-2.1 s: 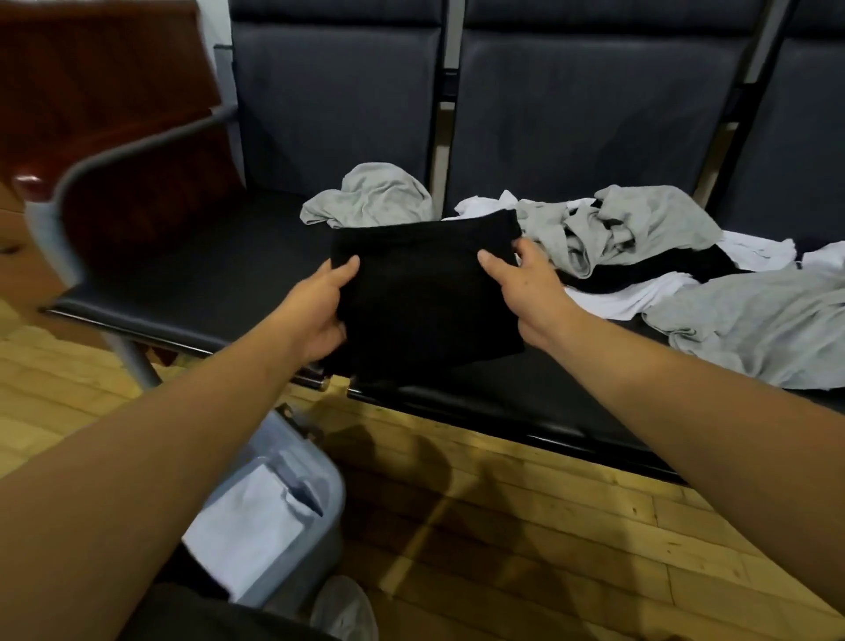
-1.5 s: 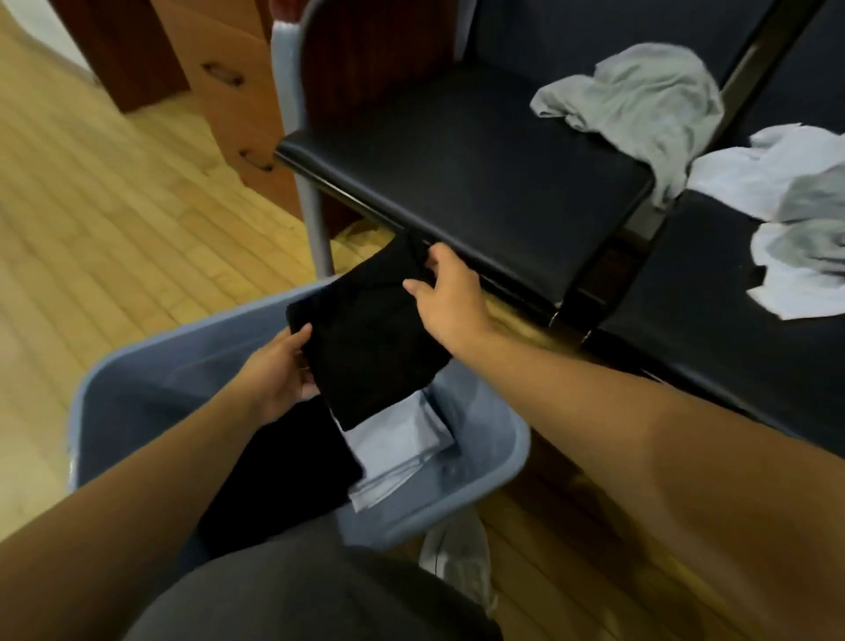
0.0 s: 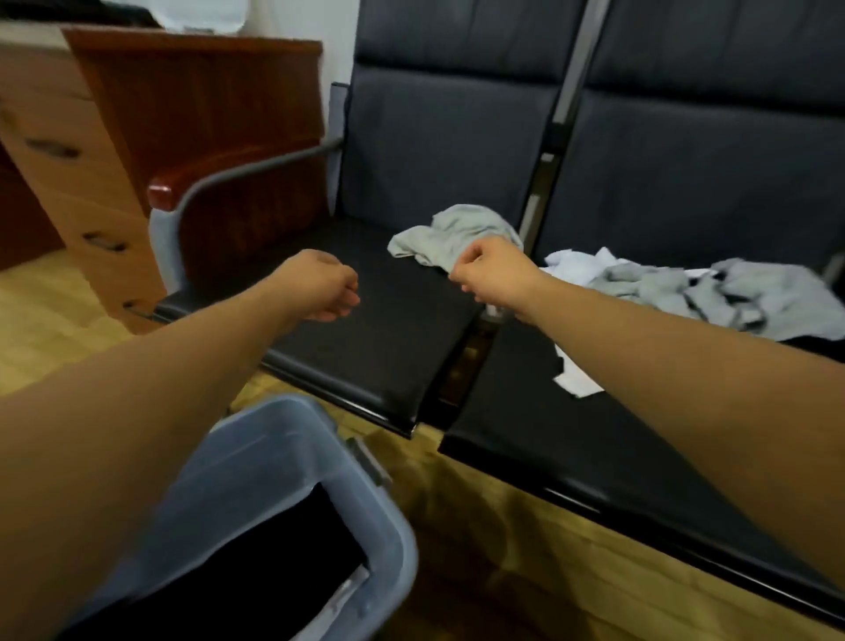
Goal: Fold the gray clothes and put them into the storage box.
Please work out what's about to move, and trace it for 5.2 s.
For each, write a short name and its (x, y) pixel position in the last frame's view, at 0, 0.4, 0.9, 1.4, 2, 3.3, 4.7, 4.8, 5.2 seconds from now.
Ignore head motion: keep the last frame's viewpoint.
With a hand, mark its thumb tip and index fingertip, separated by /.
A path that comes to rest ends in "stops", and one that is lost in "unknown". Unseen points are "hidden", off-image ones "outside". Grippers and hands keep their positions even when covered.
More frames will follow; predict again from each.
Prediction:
gray shirt: (723, 295) (711, 297) (721, 292) outside outside outside outside outside outside
left hand: (353, 277)/(358, 287) (574, 346)/(573, 335) (621, 335)/(611, 346) (805, 257)/(798, 264) (763, 288)/(798, 299) outside/(817, 367) outside (800, 301)/(784, 279) (713, 297)/(707, 287)
right hand: (454, 278)/(460, 287) (654, 331)/(671, 300) (703, 278)/(710, 286) outside outside outside outside/(839, 376) outside outside

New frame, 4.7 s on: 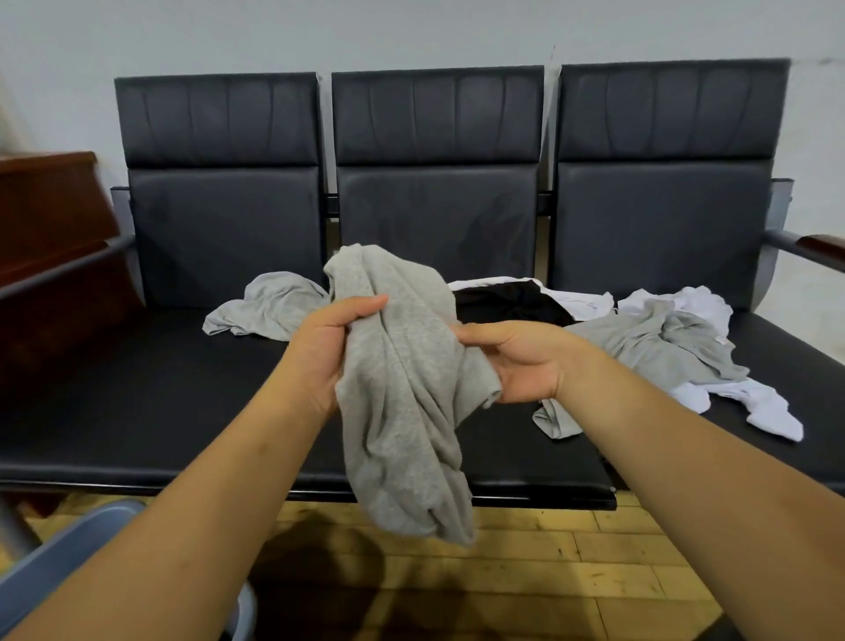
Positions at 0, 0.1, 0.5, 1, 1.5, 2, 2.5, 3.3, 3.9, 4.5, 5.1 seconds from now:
gray shirt: (407, 390) (405, 397) (453, 370) (427, 391) (424, 408) (423, 414) (421, 367) (432, 375) (423, 356) (417, 256) (415, 383)
left hand: (390, 306)/(404, 296) (377, 309)/(384, 296) (351, 317)/(360, 310) (316, 303)/(333, 305) (313, 316)/(330, 328) (309, 323)/(319, 327) (286, 247)/(276, 243) (248, 246)/(259, 256) (271, 226)/(269, 218) (255, 235)/(250, 230) (259, 386)/(258, 393)
right hand: (443, 335)/(418, 347) (465, 328)/(443, 333) (552, 244)/(502, 261) (538, 270)/(503, 264) (532, 291)/(512, 287) (534, 288)/(521, 292) (557, 237)/(547, 247) (578, 232)/(573, 239) (548, 225)/(567, 225) (579, 221)/(583, 222) (556, 342)/(559, 350)

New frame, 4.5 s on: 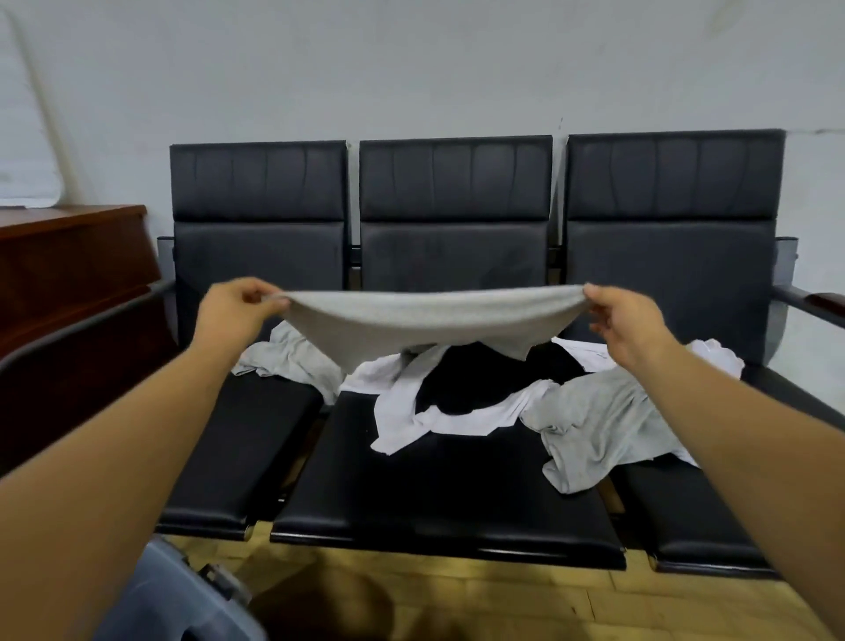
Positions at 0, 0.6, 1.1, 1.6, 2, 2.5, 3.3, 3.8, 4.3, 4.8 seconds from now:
gray shirt: (433, 321) (427, 442) (425, 489) (430, 455) (429, 459) (425, 458) (378, 470) (437, 506) (446, 489) (455, 481)
left hand: (290, 302)/(286, 298) (284, 439)/(283, 447) (273, 461)/(270, 472) (307, 407)/(305, 414) (322, 420)/(315, 431) (343, 450)/(326, 459) (306, 395)/(304, 405) (473, 427)/(463, 436) (403, 459)/(391, 462) (408, 464)/(393, 459)
right hand: (583, 291)/(587, 293) (564, 404)/(566, 412) (559, 438)/(549, 440) (535, 398)/(540, 401) (535, 408)/(540, 415) (422, 501)/(428, 463) (355, 508)/(363, 497) (478, 449)/(475, 465) (485, 471)/(491, 466) (493, 452)/(499, 458)

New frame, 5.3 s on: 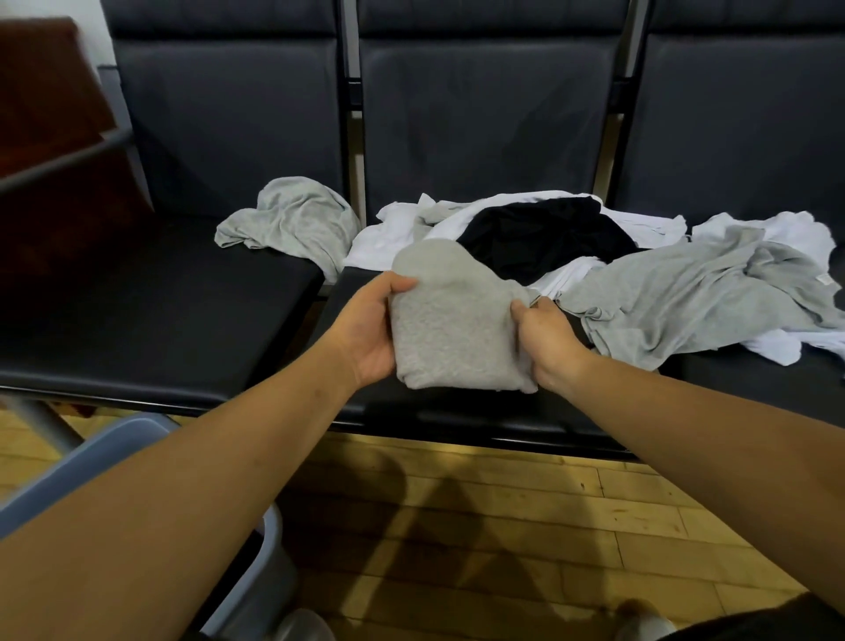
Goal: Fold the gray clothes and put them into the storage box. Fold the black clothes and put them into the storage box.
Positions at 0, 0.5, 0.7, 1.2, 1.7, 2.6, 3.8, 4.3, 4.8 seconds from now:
gray shirt: (458, 324) (186, 330) (43, 433) outside outside hidden hidden hidden hidden
black shirt: (544, 235) (544, 235) (544, 235) (544, 235) (544, 235) (544, 235) (468, 301) (431, 352) (437, 352)
left hand: (420, 288)/(440, 286) (122, 309)/(159, 297) outside/(13, 408) outside outside (293, 279)/(302, 287) (438, 279)/(455, 274) (400, 296)/(424, 281) (340, 281)/(351, 276)
right hand: (513, 301)/(509, 305) (254, 275)/(269, 276) (131, 363)/(140, 365) (89, 597)/(89, 591) (65, 603)/(81, 611) (392, 266)/(391, 266) (452, 250)/(460, 268) (461, 329)/(479, 340) (489, 280)/(498, 310)

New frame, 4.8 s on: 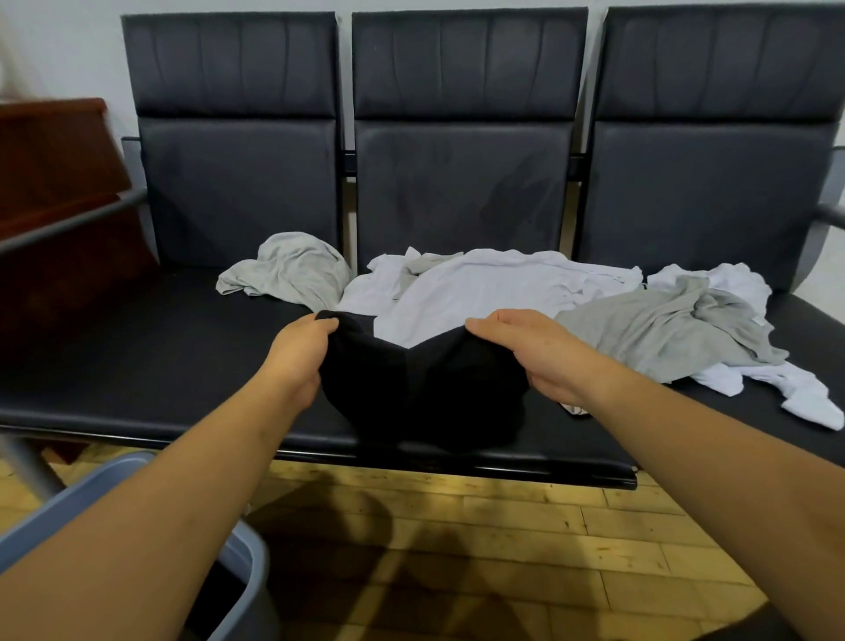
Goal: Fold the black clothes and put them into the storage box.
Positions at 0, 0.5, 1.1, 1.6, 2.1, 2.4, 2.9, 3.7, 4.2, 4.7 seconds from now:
black shirt: (422, 387) (432, 404) (423, 396) (444, 365) (449, 274) (449, 267) (457, 351) (457, 355) (415, 405) (453, 375)
left hand: (337, 323)/(348, 318) (450, 352)/(436, 368) (434, 319)/(439, 316) (351, 337)/(370, 326) (321, 86)/(331, 120) (299, 107)/(294, 101) (364, 118)/(389, 128) (407, 244)/(432, 233) (401, 223)/(417, 258) (400, 309)/(457, 362)
right hand: (464, 321)/(473, 346) (449, 339)/(452, 333) (432, 347)/(426, 346) (509, 268)/(503, 267) (552, 103)/(549, 126) (616, 38)/(615, 70) (519, 197)/(524, 171) (467, 233)/(464, 253) (427, 228)/(407, 243) (460, 231)/(427, 256)

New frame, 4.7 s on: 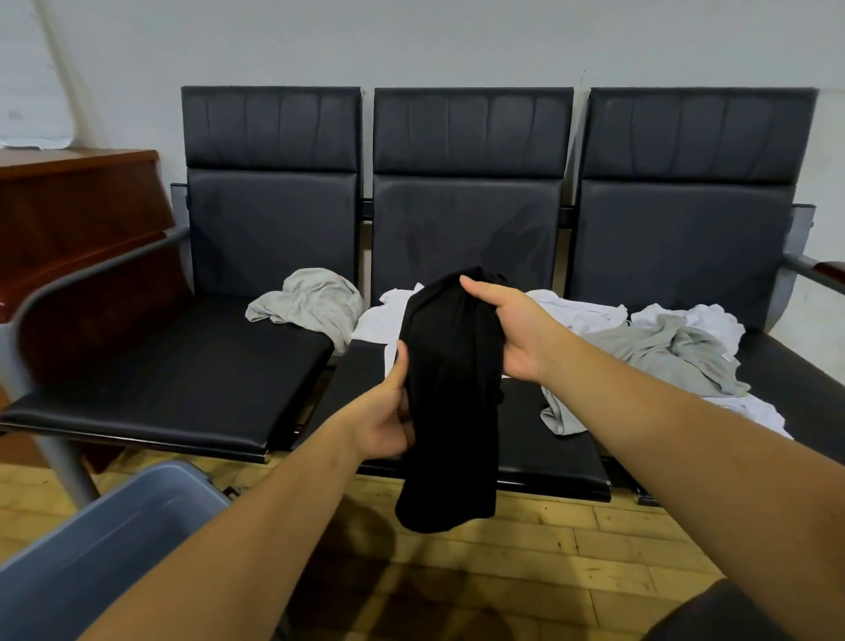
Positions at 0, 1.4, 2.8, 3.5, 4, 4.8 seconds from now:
black shirt: (452, 397) (468, 431) (440, 444) (459, 390) (442, 329) (433, 372)
left hand: (410, 342)/(454, 386) (405, 362)/(414, 361) (336, 352)/(334, 345) (302, 268)/(315, 251) (300, 199)/(297, 192) (299, 372)/(302, 369)
right hand: (457, 284)/(432, 301) (525, 353)/(514, 351) (554, 356)/(548, 352) (607, 258)/(600, 246) (578, 210)/(579, 205) (575, 379)/(575, 374)

